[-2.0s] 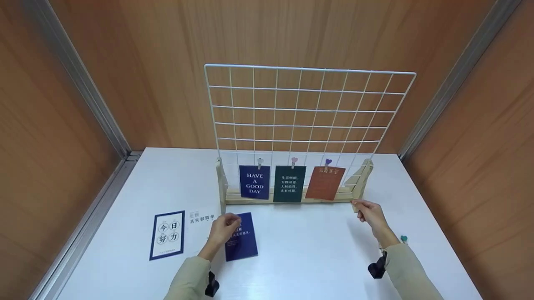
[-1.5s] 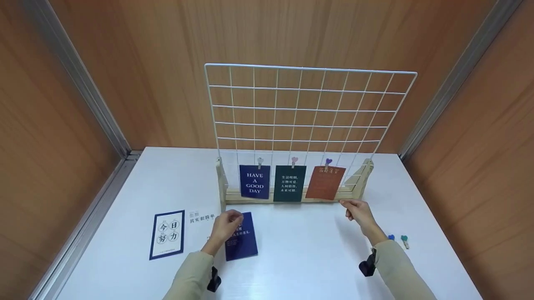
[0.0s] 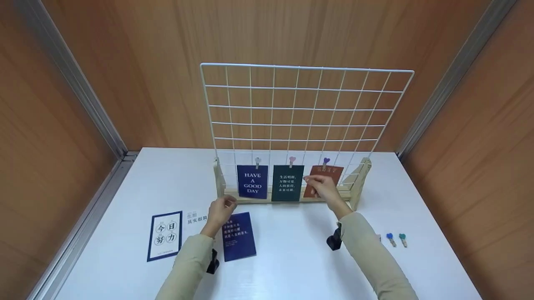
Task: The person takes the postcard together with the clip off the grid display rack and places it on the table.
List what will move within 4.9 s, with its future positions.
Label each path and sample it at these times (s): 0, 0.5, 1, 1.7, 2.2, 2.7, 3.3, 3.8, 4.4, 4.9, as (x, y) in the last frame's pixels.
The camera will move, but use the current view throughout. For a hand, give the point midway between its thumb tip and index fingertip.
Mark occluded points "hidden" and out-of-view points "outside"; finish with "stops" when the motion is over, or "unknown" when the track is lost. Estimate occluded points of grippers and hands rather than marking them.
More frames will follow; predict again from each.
left hand: (232, 202) (230, 198) (232, 193) (235, 186) (234, 184) (235, 184) (236, 185) stops
right hand: (302, 179) (290, 175) (277, 174) (267, 169) (262, 165) (259, 163) (254, 159) stops

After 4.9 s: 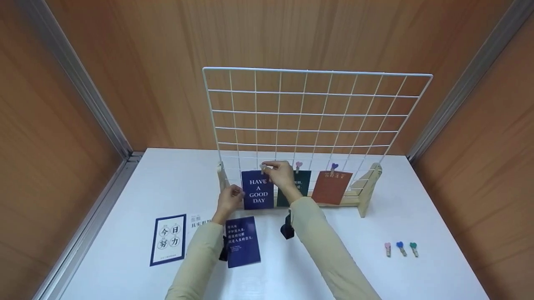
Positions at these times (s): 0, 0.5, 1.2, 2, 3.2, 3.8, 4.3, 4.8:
navy "HAVE A GOOD DAY" postcard: (258, 190) (257, 193) (257, 196) (260, 205) (267, 215) (271, 221) (272, 227) (274, 231)
white heart clip: (263, 167) (264, 168) (265, 166) (272, 172) (291, 188) (304, 196) (316, 201) (328, 205)
left hand: (239, 193) (238, 195) (238, 198) (240, 207) (248, 216) (252, 223) (254, 229) (255, 233)
right hand: (258, 165) (259, 165) (261, 163) (267, 168) (287, 185) (301, 193) (312, 198) (325, 203)

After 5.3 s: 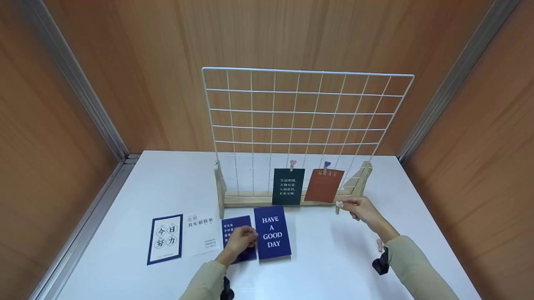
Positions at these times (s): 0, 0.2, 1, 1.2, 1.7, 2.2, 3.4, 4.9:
white heart clip: (338, 207) (346, 208) (362, 227) (366, 231) (369, 242) (372, 245) (373, 245) hidden
left hand: (253, 235) (253, 237) (254, 240) (254, 240) (252, 240) (251, 240) (245, 233) (254, 207)
right hand: (335, 203) (342, 205) (359, 224) (361, 228) (365, 239) (370, 243) (371, 240) (334, 197)

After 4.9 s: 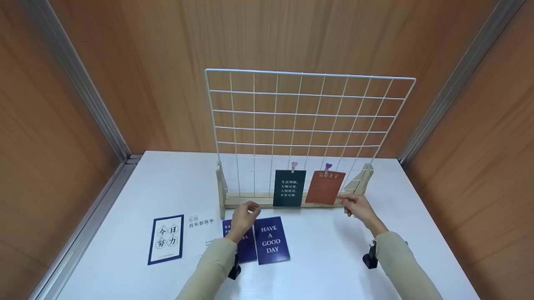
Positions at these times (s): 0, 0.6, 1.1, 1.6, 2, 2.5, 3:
left hand: (255, 208) (261, 197) (269, 191) (270, 188) (271, 185) stops
right hand: (335, 199) (321, 189) (311, 181) (304, 174) (298, 168) (294, 164) (291, 162)

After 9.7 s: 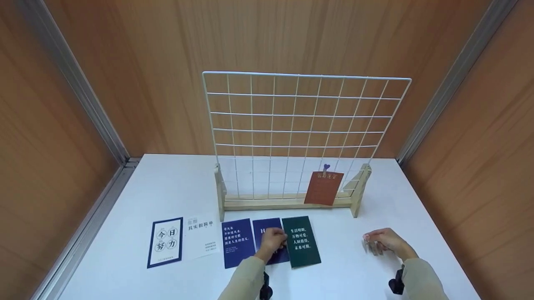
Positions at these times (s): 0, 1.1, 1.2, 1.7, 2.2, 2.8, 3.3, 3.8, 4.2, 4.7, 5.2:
left hand: (283, 235) (280, 235) (280, 235) (279, 231) (282, 215) (289, 207) (294, 200) (295, 197) (296, 195) (300, 190) (302, 186)
right hand: (360, 237) (362, 241) (363, 241) (363, 239) (361, 216) (355, 199) (344, 186) (335, 179) (330, 173) (327, 168) (326, 166)

